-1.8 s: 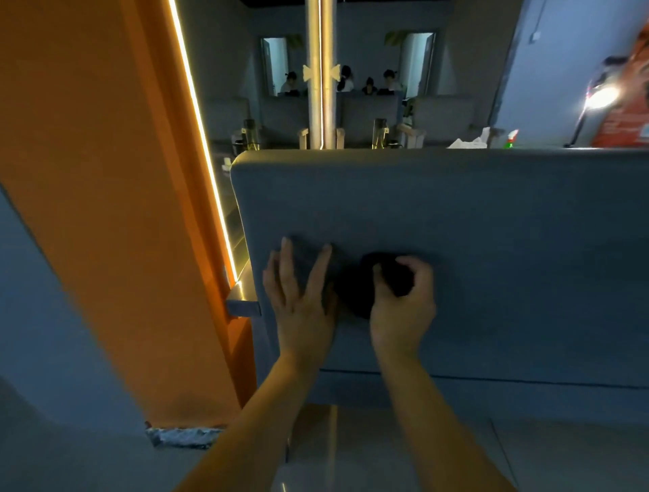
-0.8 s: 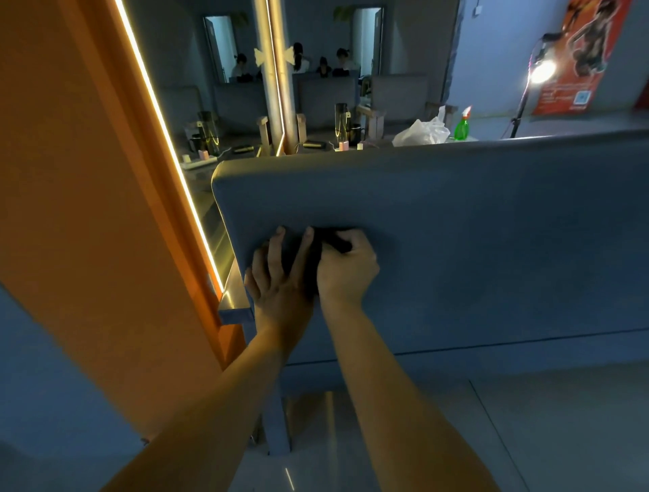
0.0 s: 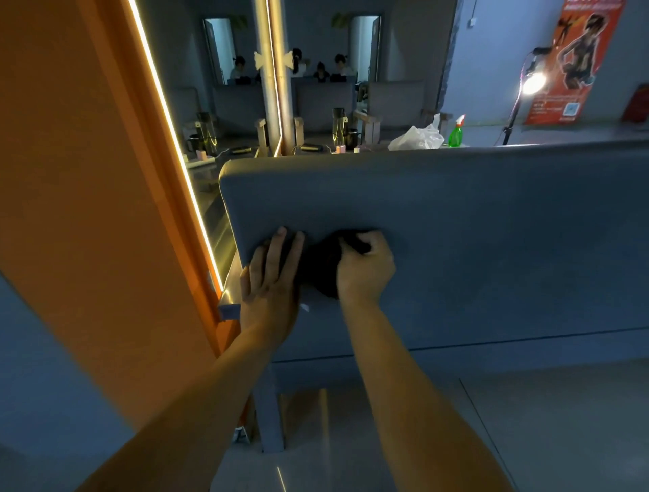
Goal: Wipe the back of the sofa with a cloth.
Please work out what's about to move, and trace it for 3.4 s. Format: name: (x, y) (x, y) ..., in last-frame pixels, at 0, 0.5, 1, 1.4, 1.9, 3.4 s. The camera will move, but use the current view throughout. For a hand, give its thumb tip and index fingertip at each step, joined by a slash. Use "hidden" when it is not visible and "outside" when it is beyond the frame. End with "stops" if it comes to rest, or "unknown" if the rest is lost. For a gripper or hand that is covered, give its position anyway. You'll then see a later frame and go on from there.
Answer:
dark brown cloth: (331, 261) (329, 255) (347, 258) (338, 264) (310, 261) (336, 269)
right hand: (346, 243)/(350, 242) (352, 243)/(348, 236) (363, 239)/(368, 237) (360, 248)/(361, 243) (313, 257)/(309, 248) (349, 258)/(347, 257)

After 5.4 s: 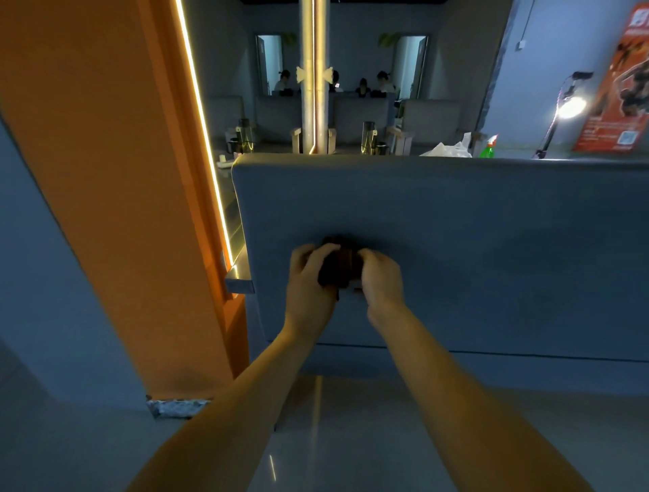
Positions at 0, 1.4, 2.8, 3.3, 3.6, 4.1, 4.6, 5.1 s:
dark brown cloth: (341, 265) (345, 252) (355, 244) (380, 272) (351, 246) (359, 249) (357, 259) (366, 256)
left hand: (332, 278)/(332, 246) (334, 242)/(332, 237) (345, 238)/(347, 226) (373, 269)/(377, 258) (334, 253)/(329, 225) (339, 257)/(335, 225) (341, 262)/(341, 237) (351, 261)/(352, 235)
right hand: (360, 251)/(351, 260) (375, 237)/(366, 240) (380, 240)/(373, 243) (400, 259)/(392, 253) (386, 256)/(378, 258) (388, 250)/(380, 251) (380, 245)/(375, 242) (383, 244)/(379, 238)

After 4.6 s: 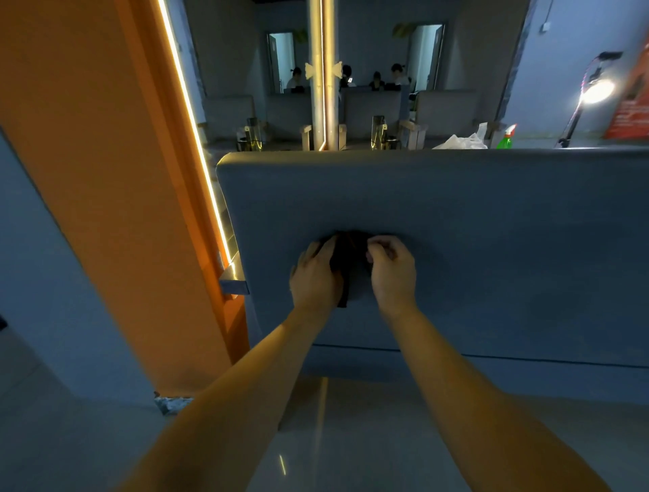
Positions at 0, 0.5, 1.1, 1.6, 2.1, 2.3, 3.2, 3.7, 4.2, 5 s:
dark brown cloth: (350, 260) (359, 256) (350, 266) (330, 309) (338, 281) (320, 286) (311, 303) (325, 279) (299, 318) (291, 318)
left hand: (334, 262)/(334, 236) (345, 261)/(346, 234) (334, 275)/(340, 254) (319, 316)/(327, 300) (291, 296)/(264, 275) (295, 305)/(268, 275) (299, 316)/(269, 278) (303, 321)/(270, 279) (286, 331)/(268, 289) (284, 338)/(265, 297)
right hand: (373, 245)/(367, 242) (376, 243)/(372, 238) (357, 263)/(355, 253) (342, 289)/(344, 285) (339, 276)/(345, 265) (316, 297)/(316, 283) (313, 314)/(307, 306) (319, 279)/(334, 259) (304, 317)/(301, 303) (302, 316)/(291, 301)

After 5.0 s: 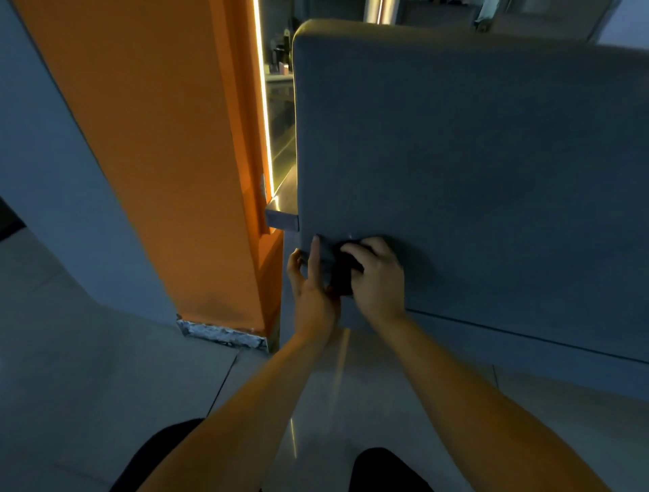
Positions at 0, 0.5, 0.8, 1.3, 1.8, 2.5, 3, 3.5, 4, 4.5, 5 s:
dark brown cloth: (345, 268) (334, 273) (342, 241) (331, 279) (323, 263) (317, 261) (335, 237) (414, 199) (518, 217) outside outside
left hand: (332, 289)/(317, 239) (329, 288)/(314, 241) (319, 294)/(312, 240) (316, 288)/(311, 243) (312, 286)/(306, 246) (314, 288)/(314, 249) (329, 249)/(305, 205) (373, 243)/(342, 184) (523, 255)/(509, 185) (632, 320)/outside outside
right hand: (359, 268)/(349, 248) (339, 273)/(330, 263) (361, 236)/(351, 218) (333, 275)/(325, 268) (336, 262)/(326, 248) (330, 257)/(324, 244) (347, 229)/(343, 210) (428, 185)/(435, 161) (540, 221)/(532, 192) outside outside

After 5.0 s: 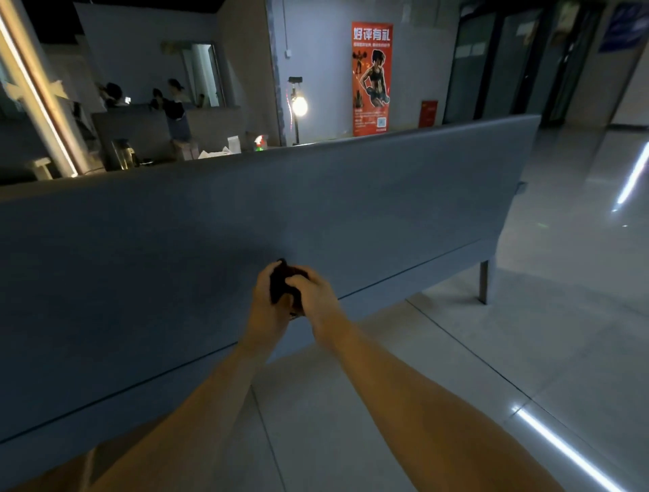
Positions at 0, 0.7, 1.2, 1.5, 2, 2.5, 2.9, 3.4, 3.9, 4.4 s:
dark brown cloth: (287, 286) (335, 225) (434, 183) (523, 138) (580, 61) (547, 61) (521, 58) (478, 65) (415, 64) (364, 74)
left hand: (287, 289)/(289, 271) (350, 227)/(336, 226) (444, 179)/(434, 188) (531, 134)/(517, 142) (576, 51)/(563, 60) (539, 51)/(525, 53) (516, 54)/(507, 59) (463, 58)/(458, 60) (406, 53)/(396, 64) (359, 66)/(360, 81)
right hand: (287, 279)/(281, 274) (393, 194)/(389, 206) (469, 172)/(464, 173) (540, 135)/(532, 135) (591, 48)/(579, 52) (548, 53)/(544, 59) (526, 52)/(523, 54) (478, 57)/(471, 63) (407, 51)/(407, 60) (355, 60)/(352, 70)

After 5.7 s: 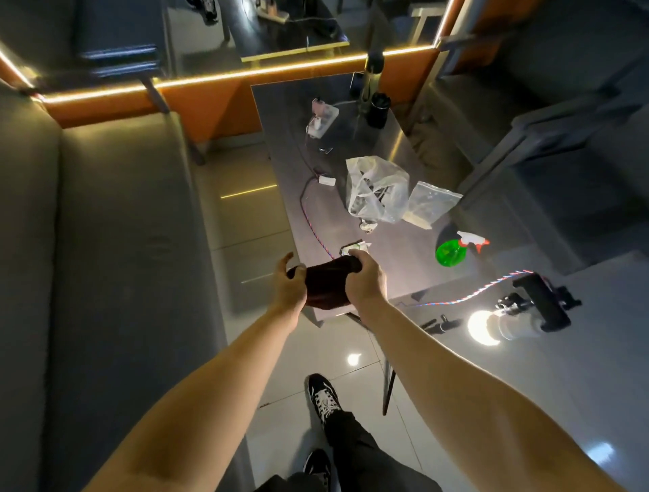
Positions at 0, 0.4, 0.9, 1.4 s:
dark brown cloth: (328, 282) (320, 258) (314, 257) (318, 268)
left hand: (300, 267)/(299, 254) (308, 259)/(299, 265) (316, 248)/(313, 253) (314, 271)/(306, 258)
right hand: (357, 283)/(348, 253) (338, 251)/(344, 251) (322, 253)/(314, 255) (320, 275)/(318, 266)

